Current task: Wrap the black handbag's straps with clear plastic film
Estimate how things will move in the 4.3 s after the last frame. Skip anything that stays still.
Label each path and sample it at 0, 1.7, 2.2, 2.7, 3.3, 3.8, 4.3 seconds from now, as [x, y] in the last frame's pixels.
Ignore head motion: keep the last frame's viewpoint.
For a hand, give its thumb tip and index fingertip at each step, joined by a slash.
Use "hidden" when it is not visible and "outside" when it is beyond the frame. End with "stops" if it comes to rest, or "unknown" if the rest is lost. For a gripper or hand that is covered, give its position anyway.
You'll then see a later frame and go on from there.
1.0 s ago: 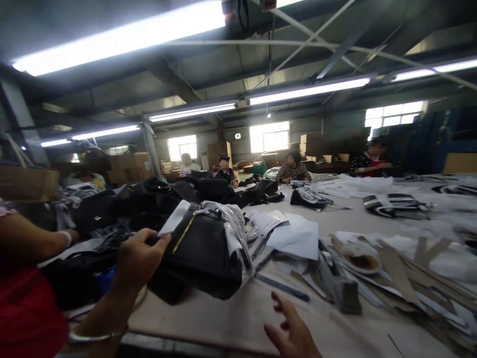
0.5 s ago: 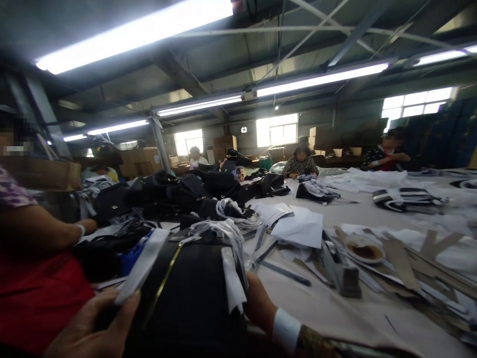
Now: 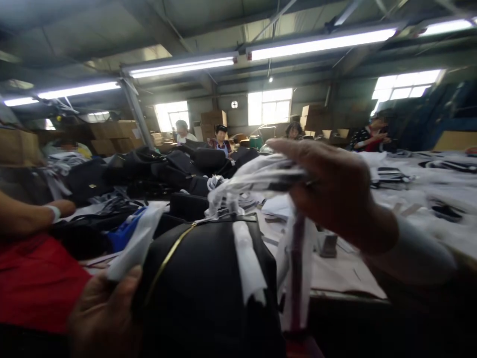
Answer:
black handbag with plastic-wrapped straps: [205, 290] [253, 252] [249, 267] [248, 255] [248, 263] [250, 274] [260, 284]
right hand: [284, 172]/[267, 151] [287, 280]/[269, 259] [264, 327]/[262, 324] [219, 290]/[229, 292] [238, 215]/[238, 218] [242, 241]/[241, 241] [251, 242]/[251, 246]

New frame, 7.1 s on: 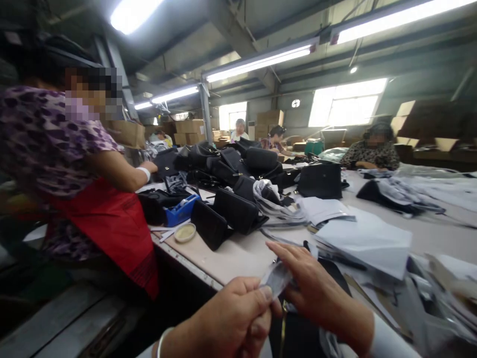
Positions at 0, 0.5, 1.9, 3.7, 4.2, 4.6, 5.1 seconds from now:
black handbag with plastic-wrapped straps: [306, 318] [308, 335] outside outside [309, 353] [306, 343] [314, 346]
left hand: [279, 285]/[281, 310] [272, 296]/[264, 312] [278, 293]/[271, 310] unknown
right hand: [288, 282]/[268, 248] [302, 248]/[297, 219] [281, 269]/[266, 258] [293, 240]/[280, 238] [298, 283]/[296, 284] [302, 279]/[302, 280] [277, 286]/[278, 303]

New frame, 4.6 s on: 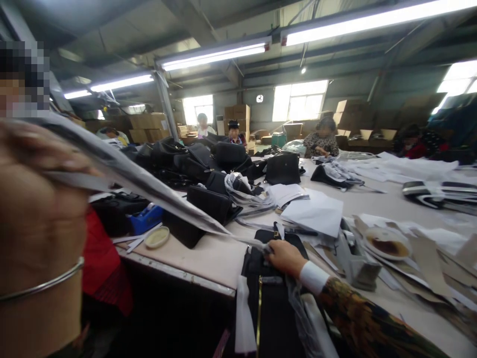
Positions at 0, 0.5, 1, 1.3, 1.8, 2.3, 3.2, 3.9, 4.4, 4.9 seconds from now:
black handbag with plastic-wrapped straps: [276, 303] [277, 301] [280, 275] [275, 282] [274, 288] [279, 287] [279, 295] stops
right hand: [270, 254]/[271, 255] [247, 263]/[249, 277] [244, 289]/[246, 309] [248, 300]/[250, 328] [266, 270]/[264, 275] [261, 275]/[256, 282] [263, 287]/[254, 288] [257, 290]/[260, 304] [263, 296]/[263, 312] [260, 300]/[269, 319]

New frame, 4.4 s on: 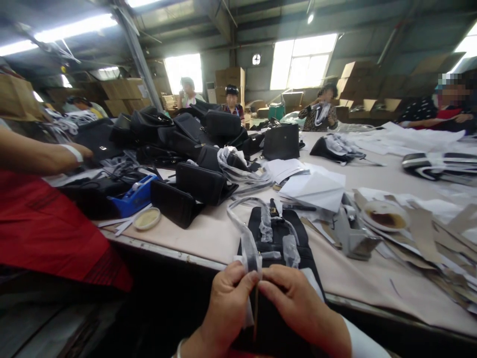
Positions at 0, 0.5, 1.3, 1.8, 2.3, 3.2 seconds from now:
left hand: [261, 273]/[261, 286] [261, 288]/[266, 300] [269, 297]/[271, 303] [273, 293]/[277, 297] [260, 281]/[261, 303] unknown
right hand: [261, 279]/[261, 294] [259, 284]/[268, 301] [260, 285]/[262, 295] [262, 294]/[256, 297] [265, 297]/[261, 304] [263, 223]/[249, 220]

